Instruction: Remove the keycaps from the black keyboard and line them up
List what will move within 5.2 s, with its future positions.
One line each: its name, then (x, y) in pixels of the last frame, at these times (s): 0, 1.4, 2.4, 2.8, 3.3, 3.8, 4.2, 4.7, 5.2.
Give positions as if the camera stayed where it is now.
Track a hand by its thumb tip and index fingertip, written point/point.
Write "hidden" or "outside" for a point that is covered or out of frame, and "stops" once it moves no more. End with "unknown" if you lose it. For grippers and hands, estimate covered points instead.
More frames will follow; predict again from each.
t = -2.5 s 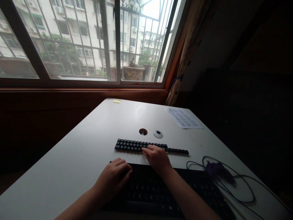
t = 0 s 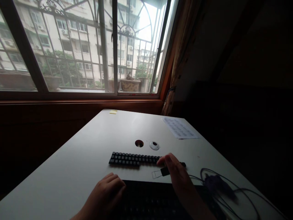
wire keycap puller: (163, 172) (169, 183) (167, 184) (170, 178) (165, 188) (157, 196) (159, 187) (155, 189) (151, 191)
black keycap: hidden hidden hidden hidden hidden hidden (149, 199) (140, 201) (137, 203)
left hand: (123, 187)/(125, 192) (108, 169)/(110, 158) (109, 170)/(111, 158) (110, 168)/(113, 160) (120, 186)/(126, 187) (121, 187)/(126, 187) (121, 187)/(126, 188) (130, 203)/(137, 193) (132, 210)/(137, 202)
right hand: (168, 157)/(159, 165) (172, 168)/(166, 176) (170, 169)/(164, 179) (164, 175)/(164, 177) (156, 190)/(158, 197) (148, 198)/(156, 207) (155, 182)/(161, 194) (152, 188)/(154, 197) (150, 188)/(151, 196)

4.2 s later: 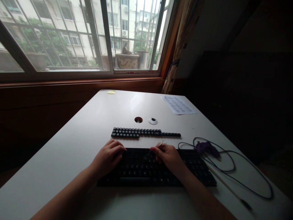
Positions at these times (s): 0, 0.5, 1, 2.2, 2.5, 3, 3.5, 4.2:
wire keycap puller: (155, 151) (151, 152) (148, 153) (147, 153) (147, 154) (150, 154) (147, 159) (146, 162)
black keycap: (146, 159) (138, 160) (135, 162) (131, 162) (130, 162) (130, 162) (132, 162) (135, 163)
left hand: (122, 152)/(126, 153) (130, 162)/(135, 156) (132, 166)/(135, 161) (129, 163)/(131, 160) (129, 163)/(130, 159) (127, 166)/(130, 161) (128, 167)/(132, 162) (130, 170)/(134, 164)
right hand: (151, 147)/(156, 155) (148, 151)/(150, 157) (146, 151)/(148, 157) (149, 148)/(150, 157) (150, 151)/(148, 155) (155, 148)/(151, 155) (138, 164)/(137, 161) (136, 167)/(136, 164)

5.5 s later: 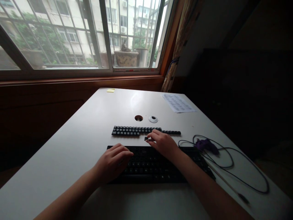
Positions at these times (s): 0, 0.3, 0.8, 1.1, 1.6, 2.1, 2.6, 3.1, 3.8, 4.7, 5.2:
wire keycap puller: (151, 140) (146, 138) (149, 142) (148, 143) (143, 143) (142, 142) (143, 142) (143, 142) (160, 136) (162, 152) (161, 155)
black keycap: (146, 139) (144, 137) (144, 138) (143, 137) (141, 134) stops
left hand: (128, 158)/(133, 156) (127, 159)/(133, 158) (128, 161)/(134, 160) (128, 161)/(134, 161) (128, 161)/(134, 161) (128, 162)/(134, 162) (128, 162)/(134, 162) (128, 162)/(134, 163) (129, 161)/(134, 161) (130, 163)/(133, 165) (130, 163)/(133, 165)
right hand: (148, 141)/(148, 139) (146, 139)/(146, 137) (151, 143)/(145, 137) (150, 143)/(143, 137) (145, 142)/(142, 134) (144, 143)/(142, 133) (144, 143)/(141, 133) (144, 141)/(142, 132) (159, 131)/(152, 137) (158, 150)/(156, 153) (155, 152)/(156, 158)

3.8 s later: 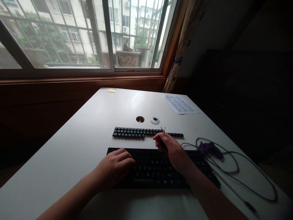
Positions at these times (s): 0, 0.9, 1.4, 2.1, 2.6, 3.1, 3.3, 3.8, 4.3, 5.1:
wire keycap puller: (163, 139) (165, 156) (164, 159) (164, 162) (164, 154) (165, 153) (164, 152) (162, 153) (157, 157) (152, 170)
black keycap: hidden hidden hidden hidden hidden hidden hidden (153, 160) (145, 160) (136, 162)
left hand: (130, 165)/(136, 165) (132, 167)/(135, 169) (132, 167)/(134, 169) (131, 167)/(134, 168) (131, 167)/(135, 168) (131, 167)/(134, 169) (131, 167)/(135, 168) (131, 166)/(134, 169) (132, 165)/(136, 161) (134, 159)/(133, 160)
right hand: (162, 134)/(154, 140) (161, 154)/(158, 157) (157, 156)/(159, 162) (156, 159)/(156, 164) (158, 151)/(160, 158) (157, 153)/(159, 159) (159, 150)/(160, 157) (159, 149)/(160, 155) (156, 153)/(156, 157) (150, 175)/(145, 169)

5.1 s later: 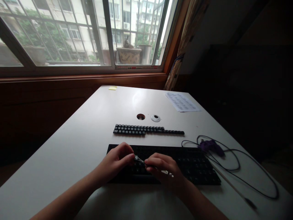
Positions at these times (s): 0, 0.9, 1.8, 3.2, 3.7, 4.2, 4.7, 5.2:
wire keycap puller: (152, 166) (149, 164) (152, 168) (156, 146) (154, 140) (156, 142) (153, 143) (152, 141)
black keycap: (136, 158) (133, 154) (137, 158) (149, 142) (150, 138) (150, 139) (148, 135) (147, 134)
right hand: (150, 170)/(145, 165) (148, 168)/(144, 163) (144, 167)/(140, 155) (152, 145)/(150, 140) (152, 140)/(151, 137) (155, 141)/(151, 136) (153, 140)/(148, 135) (153, 139)/(148, 133)

